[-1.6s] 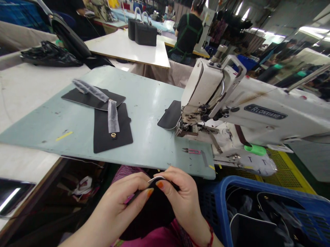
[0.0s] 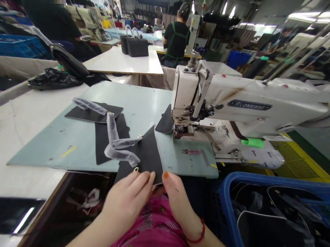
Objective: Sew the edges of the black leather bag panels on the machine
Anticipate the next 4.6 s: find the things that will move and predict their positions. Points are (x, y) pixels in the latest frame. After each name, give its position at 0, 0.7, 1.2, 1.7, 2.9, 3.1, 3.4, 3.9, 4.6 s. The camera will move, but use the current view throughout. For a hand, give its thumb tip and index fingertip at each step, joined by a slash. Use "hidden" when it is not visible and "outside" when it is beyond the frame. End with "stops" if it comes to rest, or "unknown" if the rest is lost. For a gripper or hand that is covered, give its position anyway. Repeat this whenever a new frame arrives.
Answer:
black leather bag panel with wrapped handle: (142, 159) (153, 133) (164, 122) (165, 130) (163, 122) (162, 122) (162, 122) (160, 120) (151, 134)
left hand: (147, 186)/(155, 176) (157, 146)/(158, 147) (167, 127)/(165, 127) (168, 127)/(166, 126) (168, 127)/(168, 132) (169, 127)/(167, 131) (168, 128)/(165, 131) (168, 131)/(166, 133) (174, 138)/(176, 137)
right hand: (163, 173)/(158, 186) (164, 148)/(163, 162) (173, 132)/(169, 145) (175, 131)/(169, 141) (173, 131)/(165, 139) (172, 131)/(165, 138) (172, 130)/(165, 137) (172, 131)/(168, 138) (178, 131)/(180, 144)

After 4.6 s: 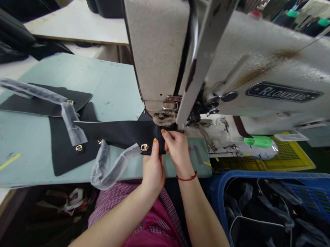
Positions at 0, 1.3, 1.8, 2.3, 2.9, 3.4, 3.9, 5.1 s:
black leather bag panel with wrapped handle: (123, 135) (113, 139) (113, 139) (122, 135) (109, 137) (111, 139) (112, 134) (113, 138)
black leather bag panel with wrapped handle: (145, 117) (132, 85) hidden hidden hidden hidden hidden hidden
pink thread snips: hidden (154, 131) (174, 158) (186, 148) stops
left hand: (158, 138)/(160, 136) (132, 82)/(128, 93) unknown
right hand: (162, 129)/(166, 146) (153, 134)/(156, 138) (174, 162)/(171, 159) (163, 140)/(162, 152) (158, 142)/(162, 154) (159, 139)/(164, 151) (159, 144)/(161, 157) (157, 150)/(153, 163)

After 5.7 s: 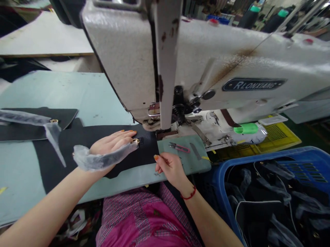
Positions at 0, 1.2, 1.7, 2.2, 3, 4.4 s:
black leather bag panel with wrapped handle: (106, 150) (114, 148) (125, 139) (116, 142) (116, 142) (119, 150)
right hand: (155, 155)/(157, 169) (152, 137)/(156, 152) (151, 133)/(152, 146) (151, 133)/(152, 146) (153, 135)/(154, 147) (155, 162)/(154, 173)

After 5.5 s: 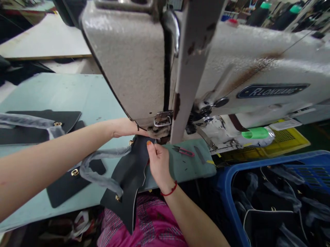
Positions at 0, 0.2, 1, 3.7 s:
black leather bag panel with wrapped handle: (130, 175) (144, 177) (155, 179) (145, 155)
right hand: (149, 142)/(154, 158) (152, 143)/(160, 157) (162, 174)/(168, 184) (154, 141)/(162, 154)

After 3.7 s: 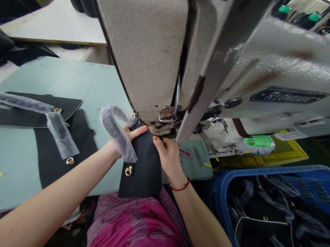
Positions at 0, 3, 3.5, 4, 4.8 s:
black leather bag panel with wrapped handle: (143, 151) (132, 134) (134, 140) (140, 141) (142, 141)
right hand: (154, 137)/(160, 151) (148, 134)/(143, 146) (150, 137)/(156, 152) (153, 137)/(162, 151) (152, 139)/(158, 153)

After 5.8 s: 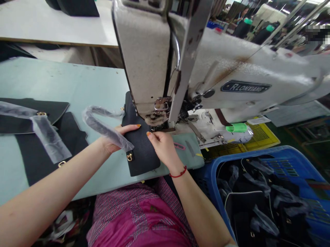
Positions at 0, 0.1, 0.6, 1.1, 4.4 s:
left hand: (140, 128)/(145, 126) (140, 128)/(144, 126) (147, 137)/(145, 131) (149, 137)/(145, 130) (146, 148)/(147, 155)
right hand: (147, 132)/(154, 145) (149, 133)/(152, 145) (159, 131)/(166, 139) (159, 130)/(168, 140) (154, 146)/(154, 159)

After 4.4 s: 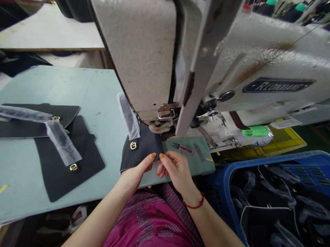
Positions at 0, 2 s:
black leather bag panel with wrapped handle: (140, 141) (126, 138)
left hand: (152, 155)/(153, 161) (150, 135)/(152, 134)
right hand: (160, 153)/(160, 167) (158, 162)/(157, 170)

